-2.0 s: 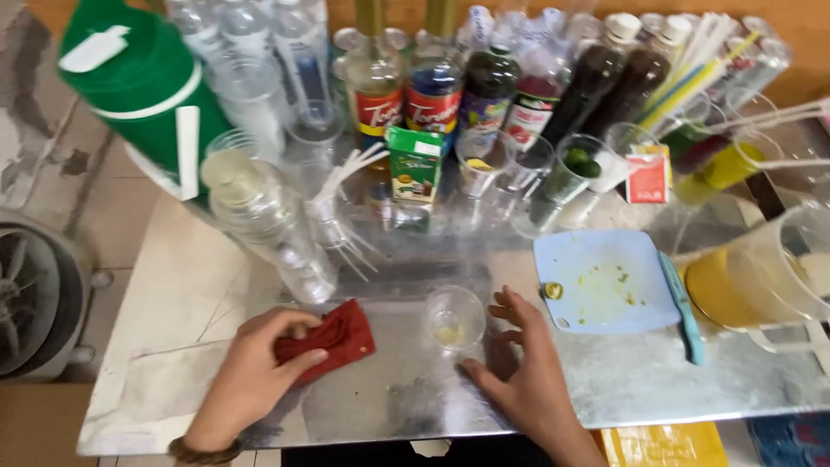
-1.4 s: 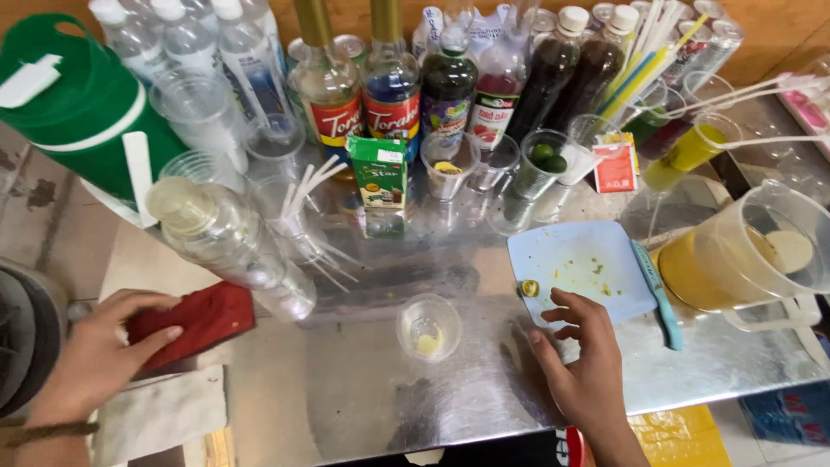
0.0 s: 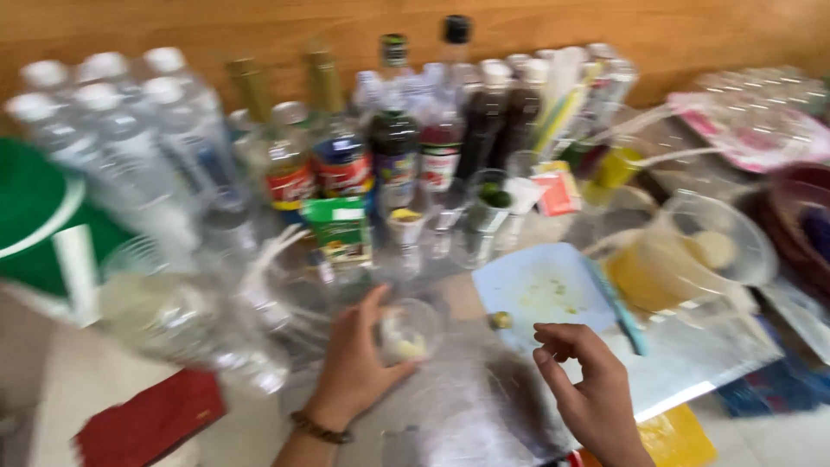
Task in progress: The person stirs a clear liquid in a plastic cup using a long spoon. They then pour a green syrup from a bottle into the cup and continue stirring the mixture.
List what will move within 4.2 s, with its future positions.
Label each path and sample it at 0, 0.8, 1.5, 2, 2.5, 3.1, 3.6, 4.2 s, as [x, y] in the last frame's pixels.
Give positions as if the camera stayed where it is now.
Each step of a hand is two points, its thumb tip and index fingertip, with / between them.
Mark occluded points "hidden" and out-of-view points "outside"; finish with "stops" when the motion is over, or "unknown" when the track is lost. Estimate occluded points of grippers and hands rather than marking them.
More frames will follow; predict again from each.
clear domed cocktail shaker lid: [149, 311] [170, 307] [207, 316] [127, 326] [134, 325] [207, 334] [188, 341] [191, 339]
long metal spoon: hidden hidden hidden hidden [204, 358] [487, 278] [426, 334] [431, 333]
left hand: [419, 365]/[384, 288] [189, 359]/[57, 299] [224, 356]/[168, 308] [151, 359]/[63, 304] [144, 351]/[93, 300] [232, 364]/[176, 302] [251, 364]/[138, 309] [426, 354]/[402, 299]
right hand: [540, 354]/[537, 333] [209, 373]/[210, 307] [163, 386]/[221, 294] [209, 385]/[238, 308] [219, 332]/[222, 334] [561, 247]/[545, 259] [434, 322]/[433, 317] [450, 339]/[441, 338]

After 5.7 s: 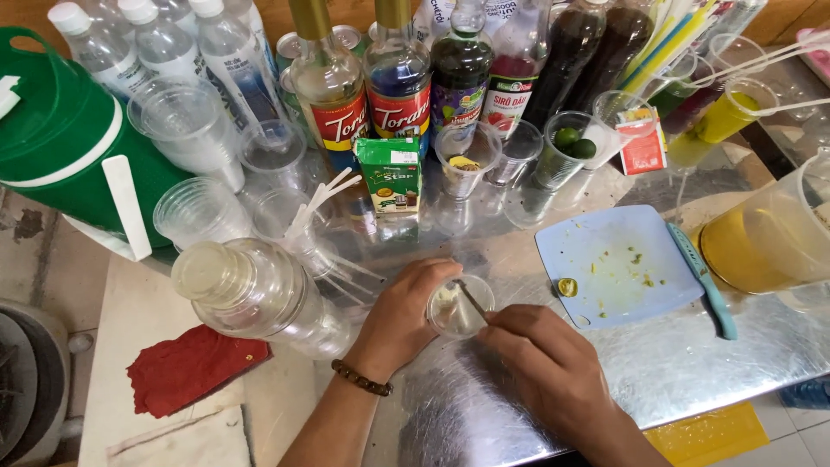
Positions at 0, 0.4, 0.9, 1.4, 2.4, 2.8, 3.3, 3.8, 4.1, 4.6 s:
clear plastic cup: [459, 306] [463, 306] [461, 307] [458, 308] [466, 317] [462, 324] [447, 327] [437, 314] [443, 307] [466, 293]
long metal spoon: [477, 306] [464, 328] [463, 335] [469, 340] [475, 328] [458, 357] [469, 342] [449, 337] [465, 316] [525, 306]
left hand: [464, 314]/[461, 270] [446, 313]/[465, 273] [444, 312]/[466, 276] [452, 314]/[465, 275] [456, 333]/[467, 279] [463, 320]/[456, 288] [461, 317]/[452, 288] [444, 302]/[427, 269] [454, 316]/[421, 268] [451, 325]/[450, 261]
right hand: [490, 346]/[484, 335] [496, 374]/[472, 356] [493, 367]/[475, 356] [500, 363]/[482, 353] [503, 352]/[478, 349] [485, 398]/[467, 388] [492, 376]/[482, 369] [460, 378]/[452, 362] [500, 343]/[487, 339] [578, 306]/[569, 299]

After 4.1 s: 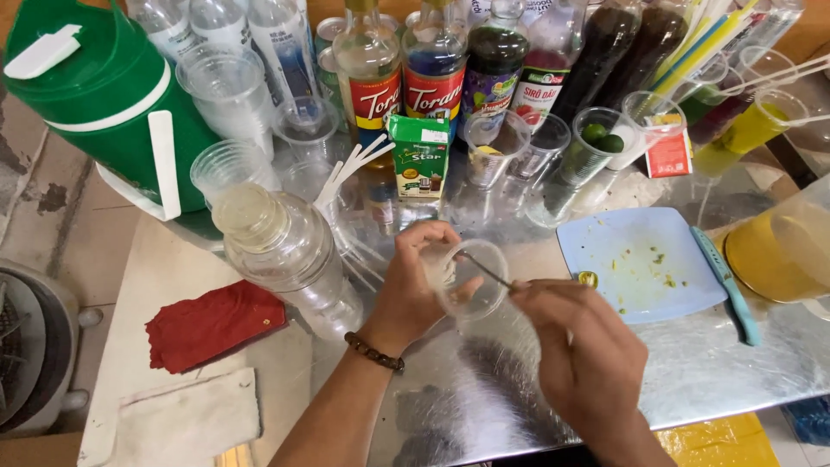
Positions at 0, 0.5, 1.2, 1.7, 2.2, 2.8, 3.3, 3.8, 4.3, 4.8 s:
clear plastic cup: [468, 278] [494, 263] [476, 273] [473, 272] [472, 275] [441, 272] [442, 277] [447, 258] [447, 270] [444, 275]
long metal spoon: [495, 276] [555, 276] [526, 296] [514, 279] [516, 265] [449, 292] [455, 287] [460, 288] [480, 268] [483, 279]
left hand: [480, 284]/[448, 238] [478, 291]/[479, 232] [474, 280]/[479, 234] [483, 293]/[474, 248] [485, 296]/[476, 247] [402, 224]/[440, 240] [412, 231]/[447, 234] [425, 233]/[437, 227] [397, 241]/[427, 213] [408, 226]/[424, 218]
right hand: [531, 304]/[517, 300] [611, 276]/[601, 270] [559, 315]/[552, 303] [540, 299]/[538, 284] [545, 280]/[543, 278] [498, 315]/[472, 299] [507, 308]/[465, 280] [507, 312]/[490, 308] [515, 292]/[498, 273] [504, 289]/[508, 285]

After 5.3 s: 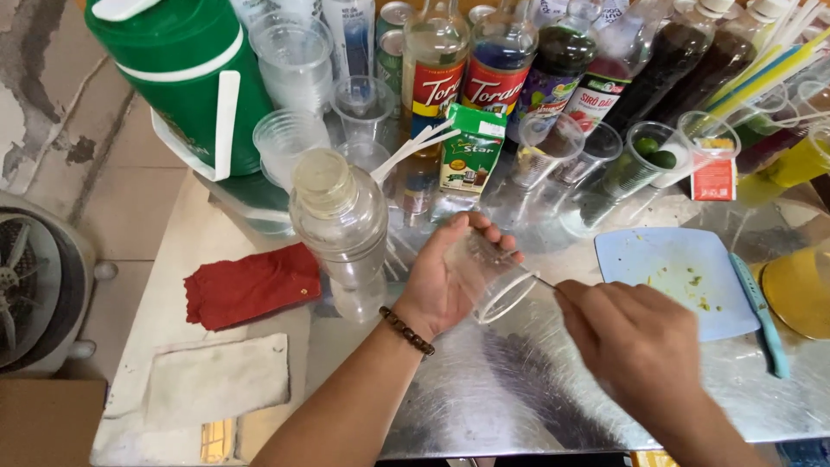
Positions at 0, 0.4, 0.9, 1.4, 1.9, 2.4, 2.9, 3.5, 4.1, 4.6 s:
clear plastic cup: [490, 275] [487, 270] [470, 269] [475, 264] [486, 274] [485, 272] [492, 278] [492, 285] [492, 282] [503, 242]
long metal spoon: [539, 280] [514, 291] [498, 269] [498, 263] [512, 272] [498, 291] [512, 292] [518, 305] [507, 313] [533, 264]
left hand: [463, 219]/[481, 227] [457, 210]/[477, 229] [451, 212]/[472, 233] [452, 210]/[467, 232] [469, 219]/[470, 232] [463, 228]/[468, 239] [448, 204]/[491, 240] [446, 210]/[497, 245] [453, 209]/[497, 250] [472, 219]/[483, 182]
right hand: [553, 298]/[560, 298] [541, 301]/[533, 307] [543, 284]/[529, 297] [533, 266]/[546, 303] [533, 279]/[544, 289] [513, 295]/[547, 321] [539, 302]/[532, 301] [551, 323]/[540, 310] [540, 336]/[527, 320] [559, 286]/[559, 275]

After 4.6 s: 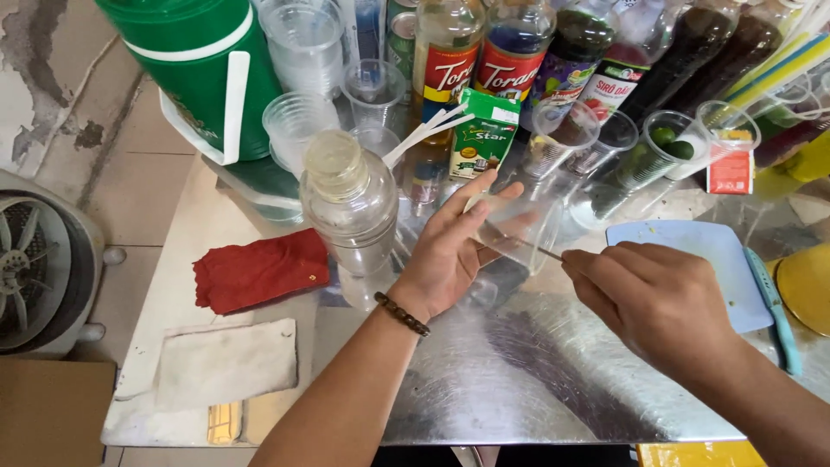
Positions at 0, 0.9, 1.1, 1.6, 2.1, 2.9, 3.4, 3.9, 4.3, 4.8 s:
clear plastic cup: [514, 230] [494, 252] [484, 258] [511, 240] [487, 268] [486, 258] [477, 262] stops
long metal spoon: [545, 252] [511, 275] [523, 266] [548, 247] [506, 284] [508, 287] [523, 275] [497, 285] [506, 283] [492, 298]
left hand: [483, 205]/[495, 169] [470, 200]/[483, 199] [451, 197]/[478, 200] [479, 203]/[495, 207] [452, 194]/[479, 203] [445, 197]/[453, 187] [446, 202]/[450, 185] [422, 190]/[456, 186] [412, 189]/[454, 180] [410, 191]/[454, 185]
right hand: [571, 275]/[571, 263] [545, 290]/[526, 283] [550, 276]/[536, 279] [566, 261]/[578, 270] [531, 303]/[523, 289] [527, 307]/[520, 291] [547, 299]/[536, 282] [525, 302]/[514, 295] [527, 298]/[520, 294] [535, 337]/[508, 303]

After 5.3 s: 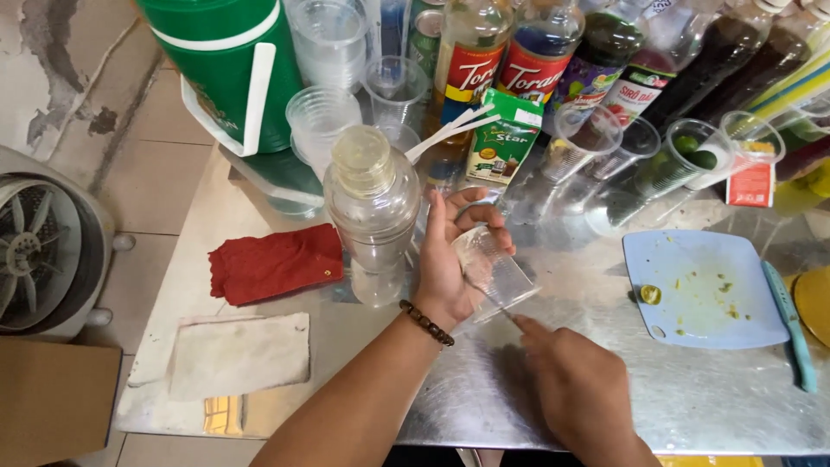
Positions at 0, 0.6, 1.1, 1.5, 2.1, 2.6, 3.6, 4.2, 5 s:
clear plastic cup: [494, 272] [500, 282] [550, 243] [516, 266] [495, 259] [526, 251] [518, 259] [503, 272] [503, 274]
long metal spoon: [499, 307] [529, 304] [567, 283] [544, 282] [507, 297] [548, 275] [525, 294] [520, 307] [527, 304]
left hand: [435, 193]/[484, 194] [450, 200]/[489, 196] [516, 214]/[530, 216] [514, 212]/[501, 211] [476, 205]/[482, 193] [488, 203]/[498, 208] [462, 217]/[499, 212] [488, 208]/[487, 214] [494, 208]/[492, 213]
right hand: [534, 351]/[520, 319] [559, 332]/[535, 326] [593, 311]/[585, 300] [603, 302]/[563, 290] [532, 326]/[518, 311] [588, 298]/[569, 282] [551, 323]/[539, 309] [543, 333]/[529, 326] [586, 327]/[549, 309]

